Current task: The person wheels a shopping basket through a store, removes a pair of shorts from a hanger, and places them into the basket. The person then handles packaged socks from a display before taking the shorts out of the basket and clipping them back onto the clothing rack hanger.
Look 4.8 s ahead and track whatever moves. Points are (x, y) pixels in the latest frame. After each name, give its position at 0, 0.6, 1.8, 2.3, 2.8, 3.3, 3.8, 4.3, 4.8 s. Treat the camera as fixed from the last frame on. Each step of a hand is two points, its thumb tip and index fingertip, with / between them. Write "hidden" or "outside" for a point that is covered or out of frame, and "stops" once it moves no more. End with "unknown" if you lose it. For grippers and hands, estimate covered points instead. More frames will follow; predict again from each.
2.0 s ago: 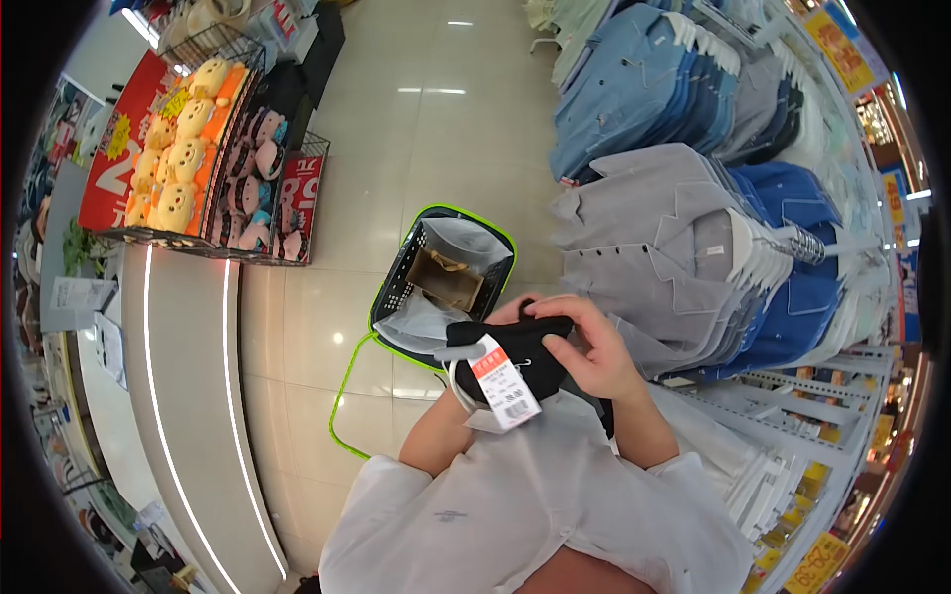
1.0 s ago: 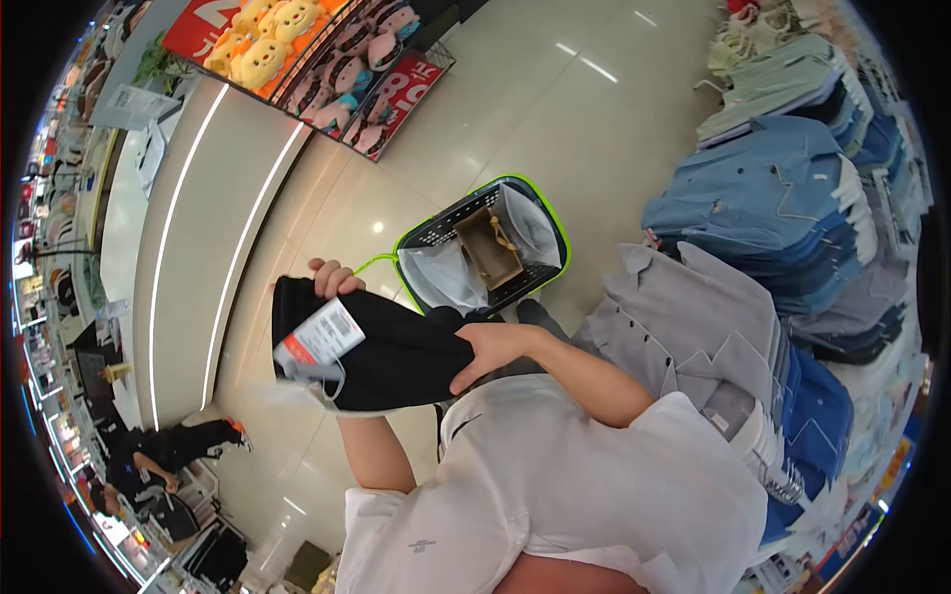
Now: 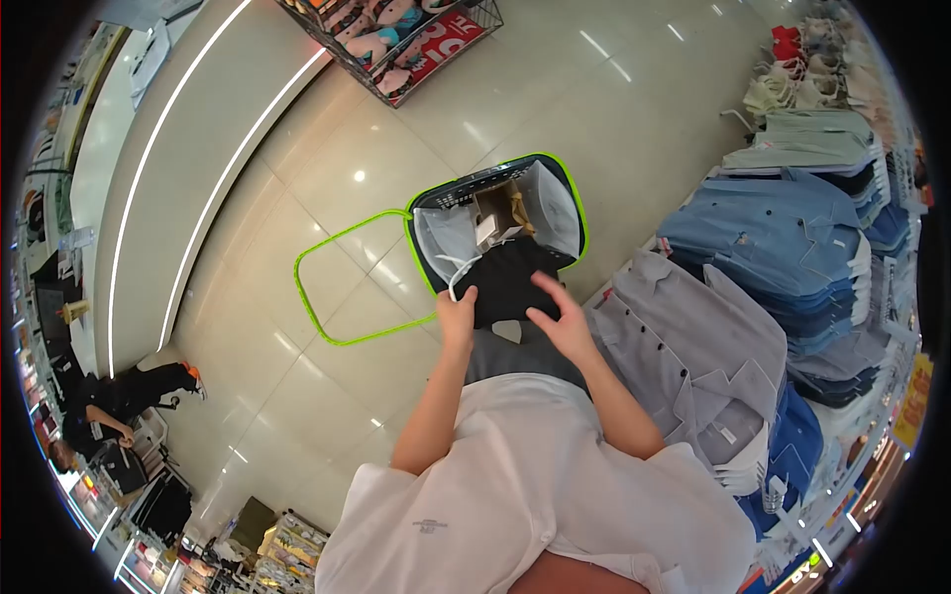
black shorts with tag: (510, 282) (555, 263) (591, 197) (564, 215) hidden hidden hidden hidden hidden
black shopping basket with green handle: (496, 226) (496, 226) (496, 226) (496, 226) (496, 226) (496, 226) (496, 226) (495, 229) (468, 243)
left hand: (475, 288)/(465, 288) (521, 276)/(524, 258) (537, 226)/(534, 228) (542, 226)/(540, 226) (536, 232)/(534, 232) (502, 282)/(499, 281) (409, 379)/(419, 384) (385, 331)/(403, 337) (383, 362)/(379, 351)
right hand: (535, 310)/(548, 273) (584, 290)/(588, 275) (612, 209)/(618, 207) (572, 213)/(575, 201) (550, 216)/(552, 207) (581, 289)/(583, 284) (569, 287)/(570, 287) (545, 361)/(548, 361) (421, 384)/(425, 376)

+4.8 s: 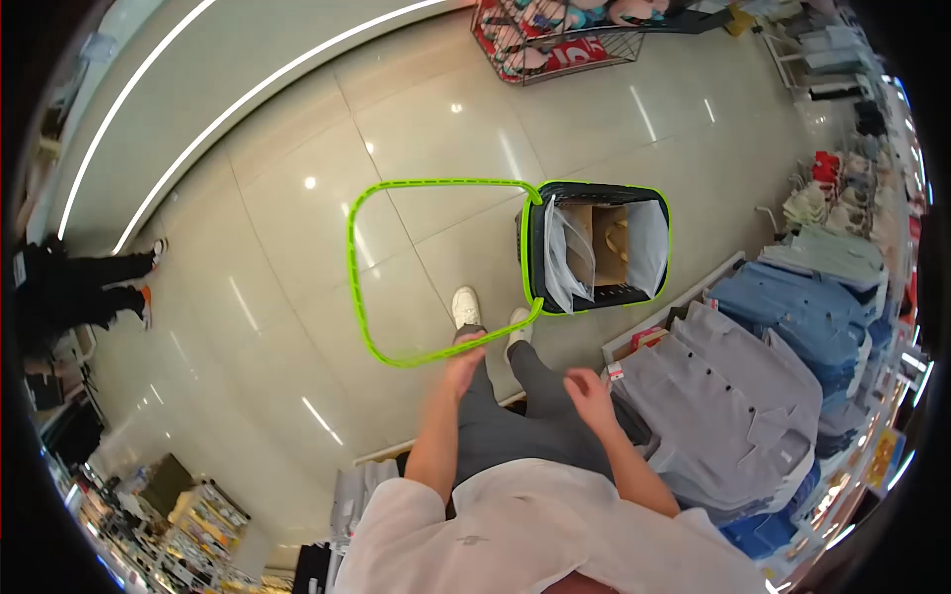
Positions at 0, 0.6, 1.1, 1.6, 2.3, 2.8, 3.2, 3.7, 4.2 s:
black shopping basket with green handle: (597, 248) (657, 297) (660, 297) (640, 345) (525, 391) (462, 451) (401, 470) (309, 479) (278, 501)
left hand: (483, 351)/(479, 336) (473, 375)/(464, 355) (551, 436)/(529, 405) (440, 492)/(429, 459) (363, 516)/(360, 515) (316, 527)/(313, 529) (283, 531)/(280, 534) (226, 529)/(224, 522) (219, 533)/(216, 528)
right hand: (571, 384)/(572, 375) (559, 419)/(553, 434) (516, 444)/(518, 443) (456, 510)/(480, 513) (176, 434)/(173, 428) (170, 435)/(169, 427) (169, 478)/(169, 472) (158, 483)/(157, 478) (165, 507)/(165, 503)

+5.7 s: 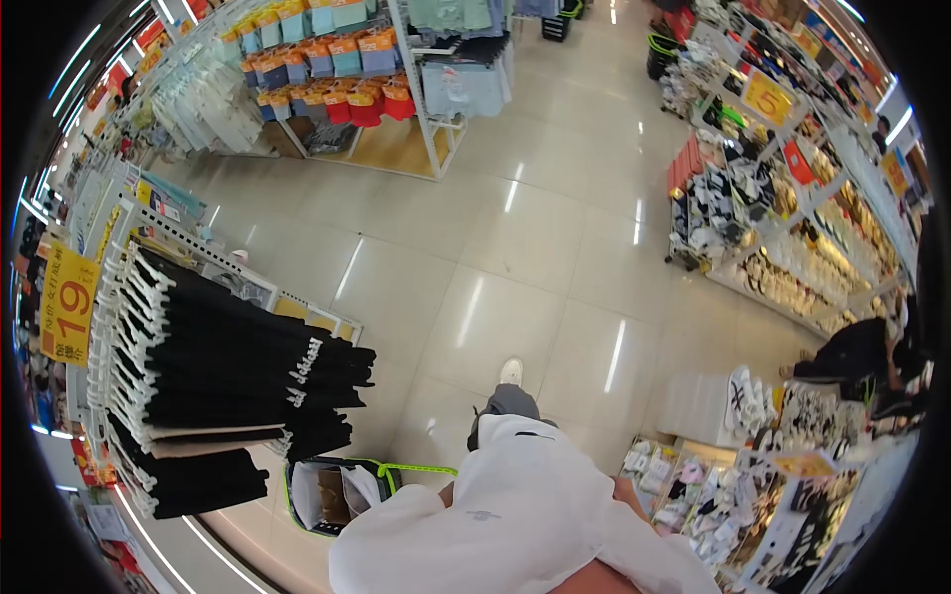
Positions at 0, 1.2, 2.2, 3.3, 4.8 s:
black shopping basket with green handle: (336, 496) (429, 355) (380, 279) (299, 160) (242, 151)
left hand: (464, 463)/(461, 471) (477, 348)/(478, 356) (427, 238)/(429, 242) (308, 167)/(308, 165) (246, 165)/(250, 160)
right hand: (607, 478)/(606, 478) (601, 214)/(602, 220) (464, 139)/(468, 143) (376, 111)/(379, 114) (259, 120)/(261, 120)

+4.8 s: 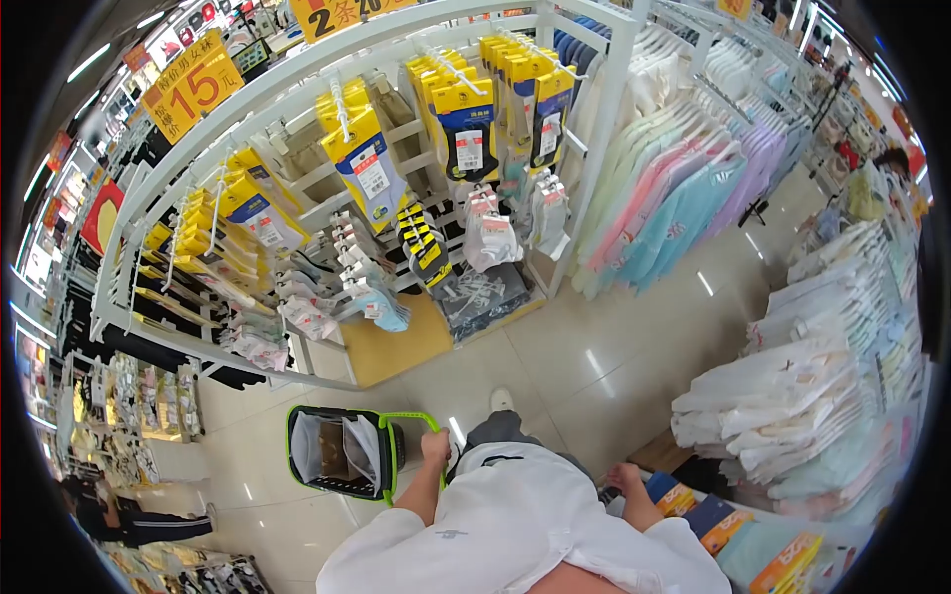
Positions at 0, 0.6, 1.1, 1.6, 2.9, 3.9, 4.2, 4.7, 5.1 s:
black shopping basket with green handle: (343, 453) (344, 448) (350, 449) (362, 454) (384, 475) stops
yellow pack of light blue socks: (367, 174) (367, 174) (367, 174) (367, 174) (356, 179) (394, 293) (386, 303) (389, 284) (383, 287)
left hand: (447, 430)/(448, 441) (478, 429)/(480, 440) (498, 437)/(494, 443) (537, 465)/(534, 470) (450, 427)/(450, 430) (399, 307)/(398, 302) (388, 315)/(390, 311) (420, 334)/(428, 336) (416, 335)/(419, 336)
right hand: (615, 464)/(612, 468) (622, 377)/(621, 381) (619, 309)/(620, 312) (611, 310)/(615, 313) (377, 194)/(383, 193) (435, 295)/(434, 291) (430, 306)/(433, 302) (429, 290)/(431, 287) (429, 289)/(427, 293)

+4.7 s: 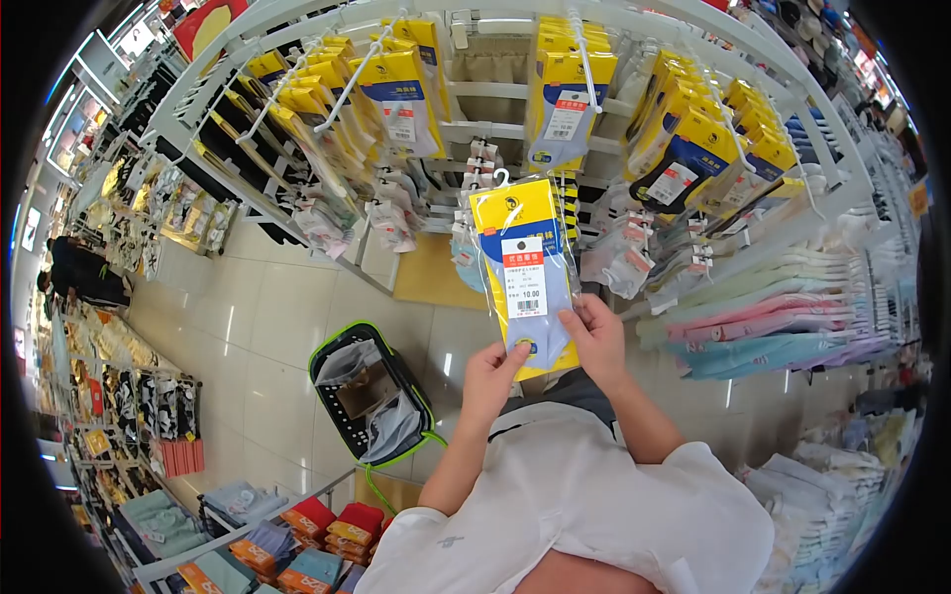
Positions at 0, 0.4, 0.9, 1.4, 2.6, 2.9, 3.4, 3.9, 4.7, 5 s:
yellow pack of light blue socks: (525, 278) (517, 279) (525, 296) (492, 299) (510, 297) (495, 316) (464, 323) (423, 377) (368, 397) (359, 392)
left hand: (524, 348)/(528, 349) (526, 354)/(525, 353) (518, 342)/(507, 329) (483, 343)/(471, 331) (480, 347)/(489, 323) (460, 360)/(471, 337) (471, 357)/(473, 350) (421, 380)/(424, 378) (358, 394)/(363, 396) (351, 389)/(354, 391)
right hand: (564, 313)/(564, 308) (564, 311)/(556, 310) (541, 345)/(511, 375) (559, 329)/(539, 325) (533, 354)/(535, 333) (509, 355)/(511, 336) (482, 335)/(480, 317) (464, 339)/(461, 326) (483, 337)/(492, 329) (502, 336)/(511, 331)

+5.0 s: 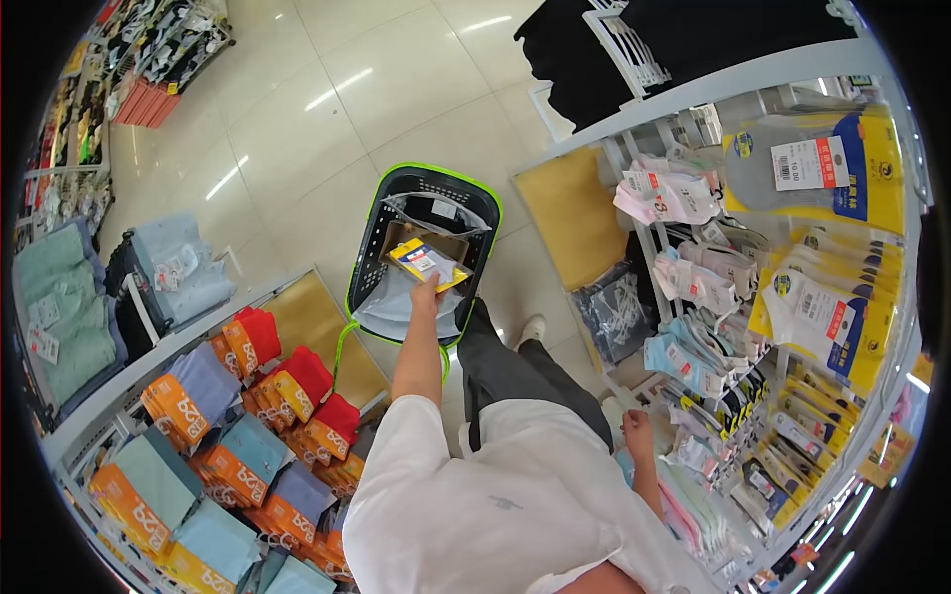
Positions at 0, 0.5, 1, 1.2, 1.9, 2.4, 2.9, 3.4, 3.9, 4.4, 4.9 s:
yellow pack of light blue socks: (428, 264) (425, 261) (486, 295) (556, 321) (698, 452) (703, 504) (707, 500) (706, 513) (760, 505) (789, 466) (804, 454)
left hand: (436, 272)/(435, 273) (433, 271)/(431, 271) (474, 326)/(477, 313) (519, 355)/(527, 335) (646, 458)/(659, 441) (664, 513)/(671, 502) (660, 505)/(664, 496) (665, 543)/(677, 522) (692, 491)/(690, 478) (578, 433)/(572, 428) (459, 462)/(450, 463)
right hand: (625, 416)/(628, 413) (617, 436)/(619, 435) (620, 410)/(622, 408) (613, 391)/(620, 376) (700, 469)/(706, 462) (705, 516)/(707, 508) (708, 519)/(710, 510) (710, 513)/(711, 506) (750, 515)/(755, 508) (777, 482)/(780, 474) (708, 489)/(722, 487)

